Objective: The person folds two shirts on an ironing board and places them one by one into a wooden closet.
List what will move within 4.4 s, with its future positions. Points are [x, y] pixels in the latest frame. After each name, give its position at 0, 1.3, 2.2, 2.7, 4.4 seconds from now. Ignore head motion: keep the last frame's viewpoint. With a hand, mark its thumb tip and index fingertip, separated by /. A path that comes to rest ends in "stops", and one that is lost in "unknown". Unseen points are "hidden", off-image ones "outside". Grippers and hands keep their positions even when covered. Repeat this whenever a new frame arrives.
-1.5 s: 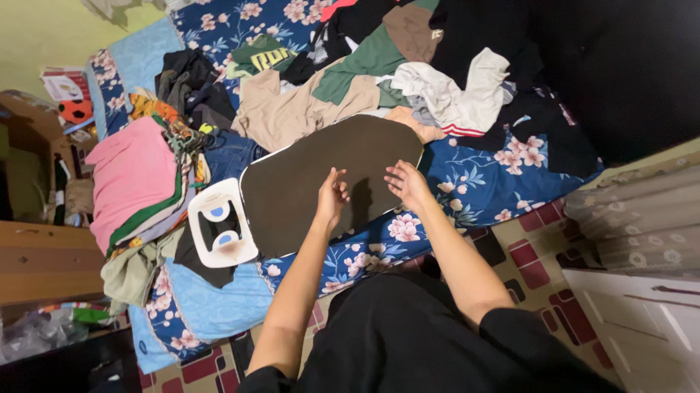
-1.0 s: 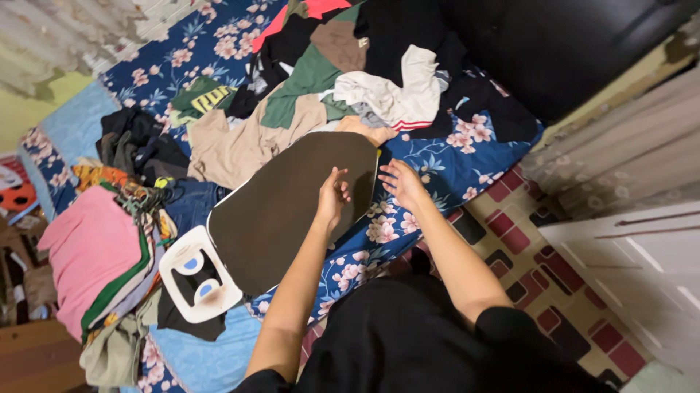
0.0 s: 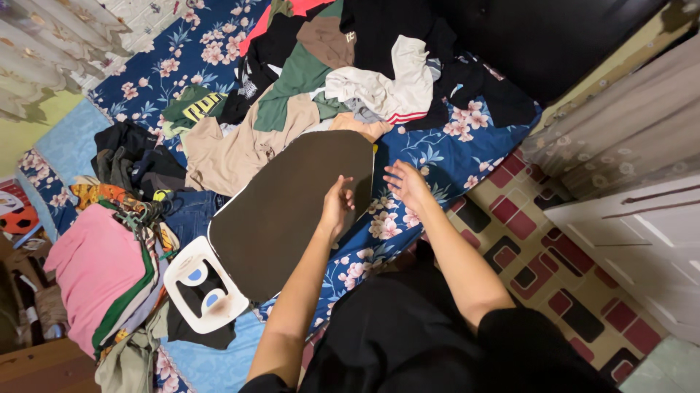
white shirt with red-striped V-neck: [385, 87] [458, 9] [453, 10] [541, 86] [163, 282]
left hand: [341, 177]/[353, 180] [410, 93]/[406, 92] [439, 159]/[438, 130] [415, 205]/[418, 199] [114, 280]/[108, 277]
right hand: [398, 162]/[396, 165] [449, 81]/[465, 72] [442, 154]/[438, 150] [572, 130]/[552, 127] [451, 42]/[438, 34]

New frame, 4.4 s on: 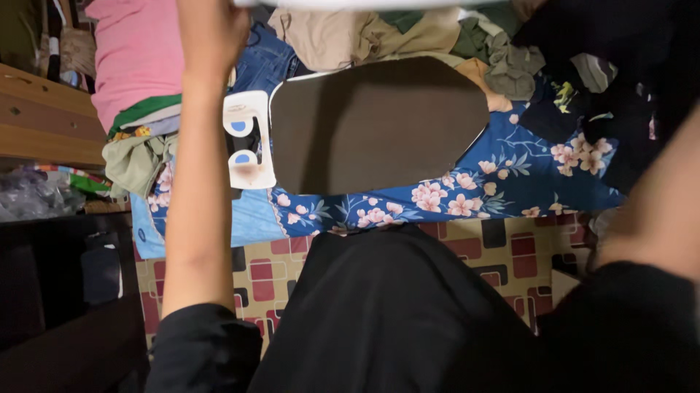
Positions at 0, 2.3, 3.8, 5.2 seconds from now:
white shirt with red-striped V-neck: [366, 3] [365, 14] [385, 117] [389, 110]
right hand: outside [574, 19]/[575, 5] [471, 102]/[472, 96] [497, 99]/[496, 97]

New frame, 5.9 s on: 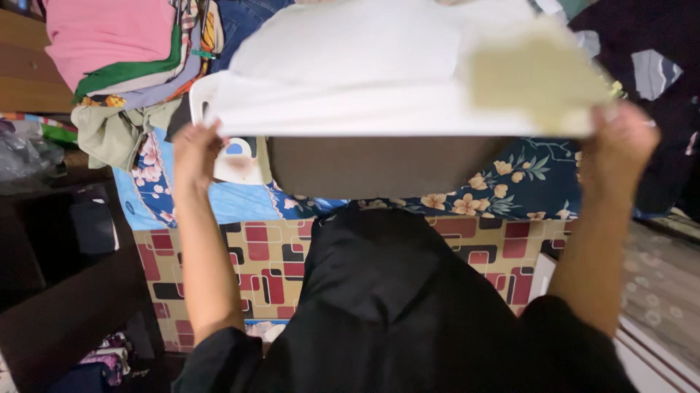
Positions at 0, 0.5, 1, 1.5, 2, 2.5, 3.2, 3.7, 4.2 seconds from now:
white shirt with red-striped V-neck: [405, 74] [385, 116] [382, 120] [383, 115] [382, 111] [380, 116] [377, 112] [377, 112] [377, 105]
left hand: [218, 124]/[216, 126] [270, 177]/[265, 176] [291, 162]/[297, 147] [285, 144]/[284, 138] [322, 155]/[314, 132] [335, 170]/[328, 147] [293, 162]/[276, 144] [281, 123]/[263, 107] [340, 45]/[328, 35]
right hand: [596, 113]/[598, 104] [494, 174]/[499, 168] [445, 121]/[447, 95] [443, 94]/[444, 84] [490, 128]/[511, 120] [495, 173]/[495, 176] [414, 162]/[417, 141] [413, 134]/[421, 112] [379, 31]/[377, 13]

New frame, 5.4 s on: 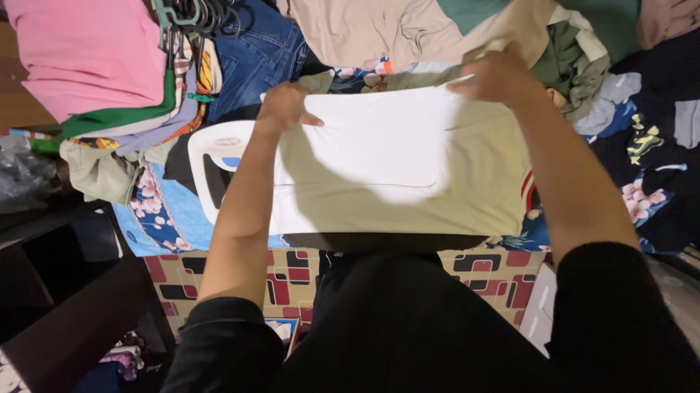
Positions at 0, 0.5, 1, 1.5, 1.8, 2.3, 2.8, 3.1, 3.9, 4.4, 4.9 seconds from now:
white shirt with red-striped V-neck: [399, 158] [403, 169] [393, 164] [396, 165] [399, 174] [404, 219] [414, 225] [415, 214] [425, 217] [426, 218] [432, 228]
left hand: [319, 127]/[306, 99] [282, 147]/[285, 136] [274, 122]/[272, 114] [268, 119]/[266, 112] [265, 129]/[264, 123] [267, 211]/[269, 208] [294, 251]/[297, 238] [412, 271]/[408, 266] [478, 263]/[467, 268] [464, 259]/[456, 257] [470, 254]/[459, 249]
right hand: [450, 93]/[465, 80] [515, 124]/[520, 118] [433, 87]/[427, 81] [476, 90]/[472, 82] [529, 105]/[530, 92] [506, 243]/[509, 248] [470, 273]/[486, 275] [525, 232]/[530, 230] [534, 260]/[535, 261] [531, 266]/[535, 267] [539, 255]/[544, 248]

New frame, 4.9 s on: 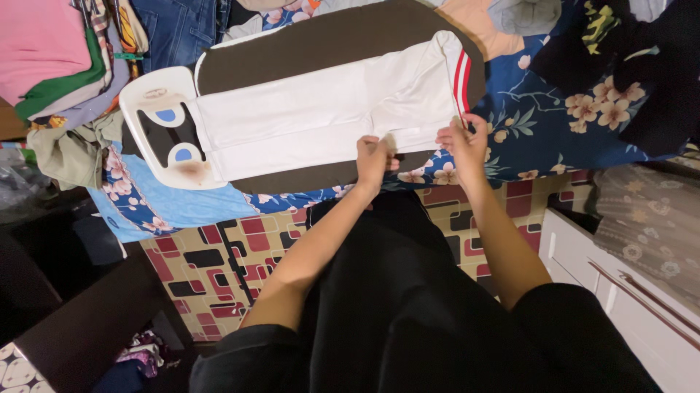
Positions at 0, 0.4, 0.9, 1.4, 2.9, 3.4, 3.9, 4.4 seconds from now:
white shirt with red-striped V-neck: [334, 112] [332, 120] [323, 128] [323, 111] [358, 108] [379, 99] [382, 101] [384, 92]
left hand: [386, 140]/[379, 141] [384, 152]/[376, 157] [275, 180]/[269, 187] [229, 175]/[231, 183] [390, 158]/[379, 153] [429, 156]/[425, 142] [359, 147]/[341, 117] [370, 130]/[359, 99]
right hand: [453, 124]/[460, 118] [407, 170]/[401, 152] [348, 145]/[341, 134] [216, 112]/[197, 92] [383, 90]/[388, 56] [428, 79]/[441, 40] [433, 102]/[453, 67] [419, 95]/[428, 70]

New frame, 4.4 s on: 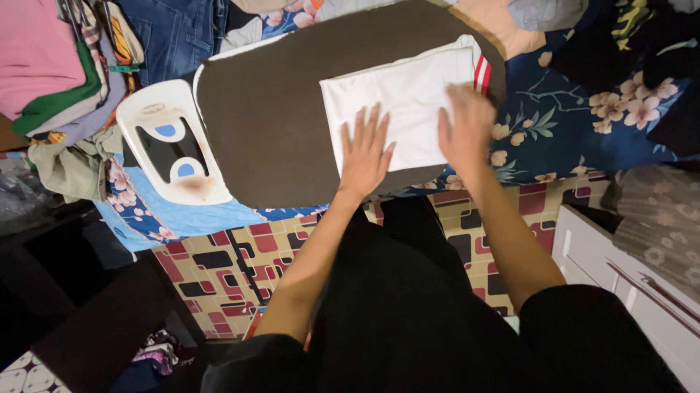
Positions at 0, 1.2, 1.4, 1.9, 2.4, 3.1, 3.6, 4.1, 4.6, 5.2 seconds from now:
white shirt with red-striped V-neck: [407, 107] [407, 107] [407, 107] [407, 107] [410, 107] [457, 133] [301, 247] [131, 321] [41, 344] outside
left hand: [392, 144]/[382, 113] [401, 137]/[391, 106] [387, 141]/[372, 113] [350, 139]/[328, 127] [354, 126]/[327, 122] [436, 233]/[451, 210] [316, 376]/[325, 367] outside [10, 389]/[26, 378] outside
right hand: [446, 109]/[457, 85] [402, 138]/[402, 107] [409, 139]/[409, 110] [449, 125]/[456, 95] [419, 148]/[425, 122] [420, 150]/[413, 135] [297, 228]/[286, 216] [130, 322]/[135, 323] [42, 324]/[60, 330] outside

